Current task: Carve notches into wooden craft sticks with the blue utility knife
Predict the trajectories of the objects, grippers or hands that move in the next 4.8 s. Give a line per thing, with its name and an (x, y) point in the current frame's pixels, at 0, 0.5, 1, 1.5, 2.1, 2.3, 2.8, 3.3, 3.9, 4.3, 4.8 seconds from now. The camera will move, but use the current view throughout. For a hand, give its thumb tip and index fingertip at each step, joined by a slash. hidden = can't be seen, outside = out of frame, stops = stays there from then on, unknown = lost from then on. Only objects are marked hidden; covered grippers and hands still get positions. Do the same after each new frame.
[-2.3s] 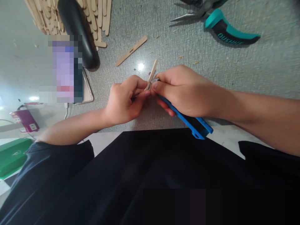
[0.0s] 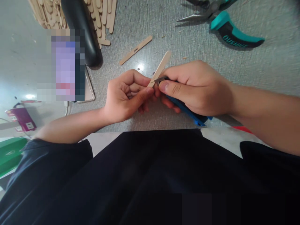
blue utility knife: (182, 104) (182, 110) (185, 117) (184, 108) (184, 105) (183, 104) (183, 105) (186, 103) (183, 105) (181, 111) (182, 114)
wooden craft stick: (157, 74) (156, 74) (156, 80) (157, 74) (159, 75) (158, 71) (158, 75) (160, 76) (157, 73) (155, 75) (156, 78)
left hand: (158, 90)/(150, 92) (159, 87)/(149, 92) (157, 91)/(148, 97) (162, 89)/(146, 92) (162, 90)/(148, 92) (164, 87)/(148, 89) (162, 89)/(150, 93) (166, 92)/(151, 96) (161, 93)/(151, 90) (161, 98)/(148, 95) (156, 94)/(146, 98)
right hand: (148, 88)/(160, 101) (150, 86)/(165, 101) (144, 88)/(165, 101) (148, 87)/(165, 102) (145, 91)/(158, 103) (148, 87)/(160, 101) (152, 88)/(166, 103) (154, 92)/(169, 105) (152, 86)/(161, 101) (152, 87)/(166, 99) (150, 92)/(170, 101)

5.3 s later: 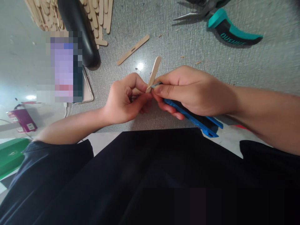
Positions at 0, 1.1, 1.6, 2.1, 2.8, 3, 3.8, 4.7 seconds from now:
blue utility knife: (185, 111) (180, 112) (188, 112) (188, 106) (181, 105) (179, 107) (186, 106) (200, 64)
wooden craft stick: (152, 77) (154, 77) (154, 78) (155, 77) (154, 73) (154, 73) (155, 75) (157, 89)
left hand: (162, 103)/(142, 97) (157, 91)/(142, 95) (168, 96)/(142, 94) (165, 103)/(142, 93) (168, 91)/(143, 92) (169, 92)/(145, 91) (168, 98)/(143, 93) (144, 99)/(149, 98)
right hand: (139, 92)/(163, 105) (152, 89)/(166, 99) (147, 89)/(163, 102) (147, 91)/(162, 104) (151, 87)/(161, 102) (151, 86)/(167, 98) (141, 90)/(161, 101) (176, 68)/(170, 78)

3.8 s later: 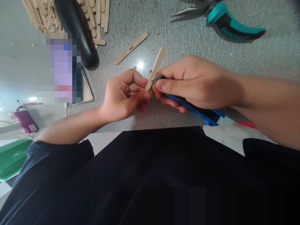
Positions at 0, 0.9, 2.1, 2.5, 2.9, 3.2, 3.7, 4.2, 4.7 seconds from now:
blue utility knife: (186, 104) (200, 60) (193, 81) (180, 105) (178, 103) (178, 104) (178, 103) (179, 103) (179, 106)
wooden craft stick: (153, 73) (156, 87) (158, 94) stops
left hand: (167, 97)/(142, 92) (143, 98)/(149, 97) (157, 120)/(152, 101) (159, 125)/(154, 101) (159, 123)/(154, 104) (160, 120)/(152, 105) (159, 120)/(152, 107) (157, 118)/(150, 112) (155, 117)/(149, 114)
right hand: (140, 89)/(161, 100) (175, 66)/(169, 75) (171, 84)/(179, 90) (164, 100)/(168, 105) (163, 100)/(168, 105) (165, 101)/(169, 105) (166, 99)/(172, 104) (168, 102)/(171, 104) (177, 109)/(173, 105)

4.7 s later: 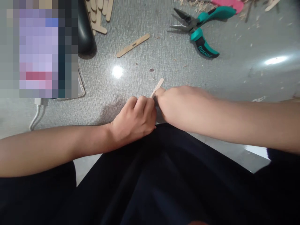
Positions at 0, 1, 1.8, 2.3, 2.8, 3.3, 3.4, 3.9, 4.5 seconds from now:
blue utility knife: (170, 104) (171, 79) (176, 100) (184, 97) (181, 95) (185, 96) (188, 94) (190, 92) (168, 88)
wooden craft stick: (154, 92) (150, 66) (148, 67) (150, 68) (152, 65) (152, 70) (154, 69) (161, 63) (152, 64)
left hand: (152, 114)/(145, 112) (153, 77)/(148, 95) (148, 79)/(144, 93) (147, 82)/(145, 95) (160, 74)/(146, 93) (152, 83)/(147, 96) (156, 82)/(148, 97) (177, 72)/(148, 96) (157, 75)/(147, 91)
right hand: (170, 106)/(163, 104) (156, 74)/(158, 85) (146, 83)/(157, 90) (146, 83)/(153, 90) (146, 82)/(155, 88) (146, 84)/(154, 92) (147, 82)/(154, 93) (150, 84)/(156, 92) (151, 83)/(160, 91)

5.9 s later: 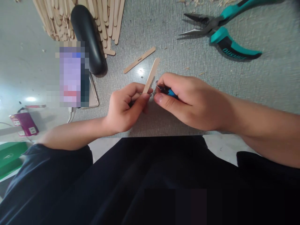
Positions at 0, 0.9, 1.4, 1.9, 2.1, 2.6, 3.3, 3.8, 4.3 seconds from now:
blue utility knife: (172, 94) (178, 93) (211, 88) (191, 116) (193, 120) (195, 119) (206, 129) (213, 121) (197, 103)
wooden craft stick: (150, 80) (165, 107) (165, 105) (167, 106) (167, 105) (168, 106) (170, 106) (167, 107) (167, 109)
left hand: (153, 94)/(152, 97) (161, 130)/(160, 122) (152, 132)/(174, 114) (153, 129)/(174, 113) (154, 129)/(173, 113) (154, 131)/(172, 112) (157, 128)/(170, 111) (157, 126)/(176, 109) (153, 122)/(176, 110)
right hand: (155, 94)/(166, 99) (161, 98)/(175, 101) (188, 83)/(192, 86) (172, 109)/(185, 119) (170, 108)/(181, 117) (172, 107)/(177, 114) (176, 110)/(179, 117) (171, 105)/(178, 110) (172, 102)/(185, 100)

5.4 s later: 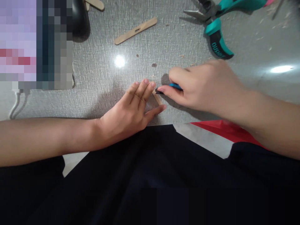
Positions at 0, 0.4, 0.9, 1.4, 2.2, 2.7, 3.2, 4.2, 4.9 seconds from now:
blue utility knife: (180, 88) (182, 88) (186, 96) (182, 105) (182, 107) (180, 106) (180, 106) (180, 97) (175, 86)
left hand: (142, 114)/(169, 101) (143, 116)/(169, 99) (142, 117)/(168, 100) (143, 117)/(164, 101) (143, 117)/(161, 102) (145, 117)/(161, 102) (147, 114)/(159, 101) (143, 111)/(174, 98) (141, 113)/(172, 102)
right hand: (158, 87)/(169, 88) (159, 90)/(169, 90) (168, 96)/(172, 102) (164, 99)/(166, 105) (164, 99)/(164, 106) (164, 98)/(163, 104) (172, 107)/(163, 106) (166, 90)/(174, 92) (157, 85)/(176, 97)

